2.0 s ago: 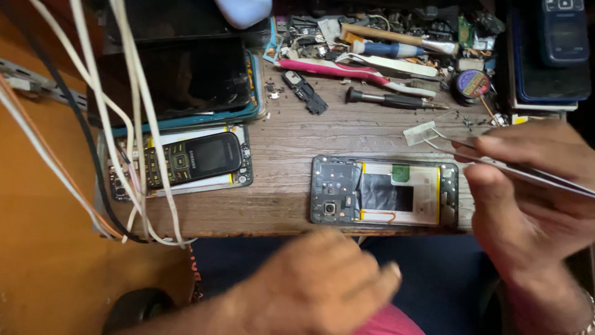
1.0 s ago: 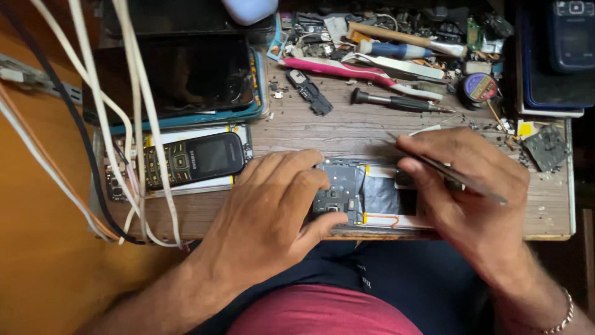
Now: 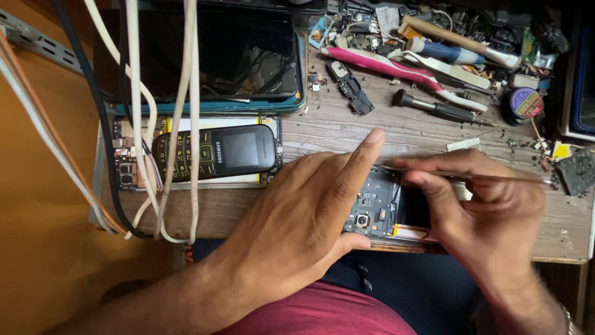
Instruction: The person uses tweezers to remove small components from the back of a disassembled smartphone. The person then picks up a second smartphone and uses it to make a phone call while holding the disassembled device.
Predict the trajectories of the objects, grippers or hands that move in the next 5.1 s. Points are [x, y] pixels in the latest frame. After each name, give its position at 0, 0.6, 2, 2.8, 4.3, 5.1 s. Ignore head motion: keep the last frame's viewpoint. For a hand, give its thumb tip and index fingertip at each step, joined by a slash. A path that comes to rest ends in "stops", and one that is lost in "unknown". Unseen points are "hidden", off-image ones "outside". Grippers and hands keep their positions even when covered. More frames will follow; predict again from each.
metal tweezers: [465, 176] [449, 175] [469, 177] [465, 174] [478, 155] [513, 230]
left hand: [366, 249]/[369, 138] [372, 265]/[374, 141] [370, 254]/[375, 139] [369, 251]/[373, 143] [374, 257]/[378, 135] [406, 165]/[401, 160]
right hand: [416, 174]/[419, 163] [407, 178]/[406, 167] [419, 173]/[421, 164] [413, 170]/[416, 161] [428, 161]/[423, 148] [473, 221]/[468, 202]

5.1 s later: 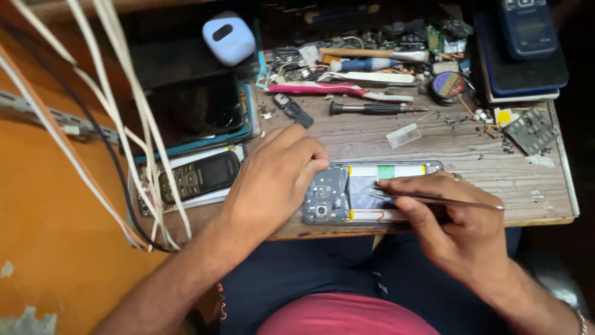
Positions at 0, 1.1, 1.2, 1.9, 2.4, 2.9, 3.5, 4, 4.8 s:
metal tweezers: [439, 200] [435, 200] [436, 201] [435, 248] [430, 241] [422, 220] [378, 164] [370, 159] [367, 155]
left hand: [322, 164]/[318, 161] [308, 154]/[301, 158] [306, 151]/[299, 156] [385, 145]/[390, 135] [321, 169]/[301, 167] [310, 205]/[285, 143] [321, 244]/[255, 158] [317, 239]/[251, 152] [322, 243]/[257, 153]
right hand: [404, 199]/[395, 184] [400, 197]/[397, 181] [400, 196]/[398, 183] [386, 232]/[391, 217] [387, 224]/[391, 213] [392, 206]/[395, 186] [345, 171]/[344, 161] [340, 168]/[341, 160] [339, 168]/[339, 161]

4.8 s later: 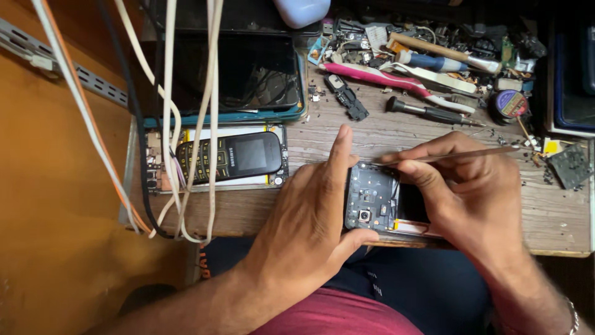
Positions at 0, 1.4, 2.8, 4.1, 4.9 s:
metal tweezers: [444, 156] [445, 160] [444, 153] [437, 160] [481, 233]
left hand: [374, 242]/[341, 131] [370, 238]/[342, 128] [371, 244]/[336, 131] [369, 242]/[340, 129] [385, 235]/[373, 188]
right hand: [405, 165]/[407, 157] [404, 166]/[405, 158] [403, 164]/[403, 156] [394, 167]/[397, 159] [417, 219]/[421, 200]

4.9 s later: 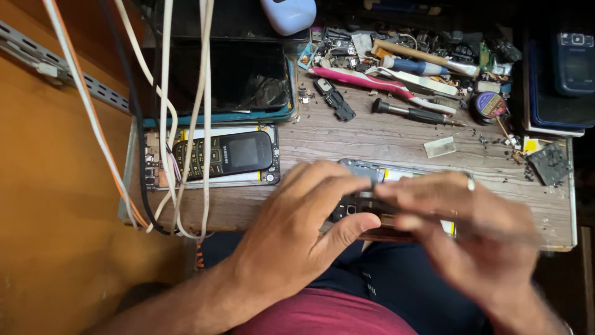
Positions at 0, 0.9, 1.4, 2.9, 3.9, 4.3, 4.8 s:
metal tweezers: [460, 224] [543, 254] [513, 230] [426, 175] [430, 169] [440, 171] [408, 260]
disassembled smartphone with exposed battery: [402, 190] [419, 194] [419, 194] [397, 194] [403, 198] [402, 197] [411, 192]
left hand: [372, 228]/[362, 185] [387, 176]/[392, 160] [377, 160]/[370, 158] [364, 235]/[329, 129] [369, 238]/[327, 126] [367, 237]/[328, 124] [375, 244]/[367, 236]
right hand: [403, 213]/[405, 195] [486, 222]/[504, 216] [472, 208]/[485, 199] [392, 170]/[400, 161] [396, 172]/[404, 162] [404, 171]/[416, 164] [392, 269]/[389, 248]

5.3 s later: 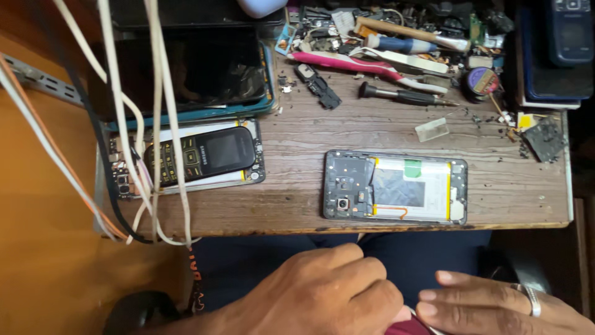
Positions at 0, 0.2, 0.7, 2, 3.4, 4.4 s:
metal tweezers: [430, 328] [549, 294] [503, 211] [397, 161] [403, 155] [398, 163]
disassembled smartphone with exposed battery: [395, 188] [395, 188] [395, 188] [374, 185] stops
left hand: [391, 320]/[364, 313] [388, 317]/[351, 312] [360, 239]/[333, 157] [347, 224]/[293, 118] [357, 231]/[288, 113] [356, 231]/[290, 111]
right hand: outside/[464, 320] [545, 310]/[541, 278] [456, 199]/[463, 181] [363, 158]/[361, 149] [366, 155]/[367, 146] [363, 157]/[366, 153]

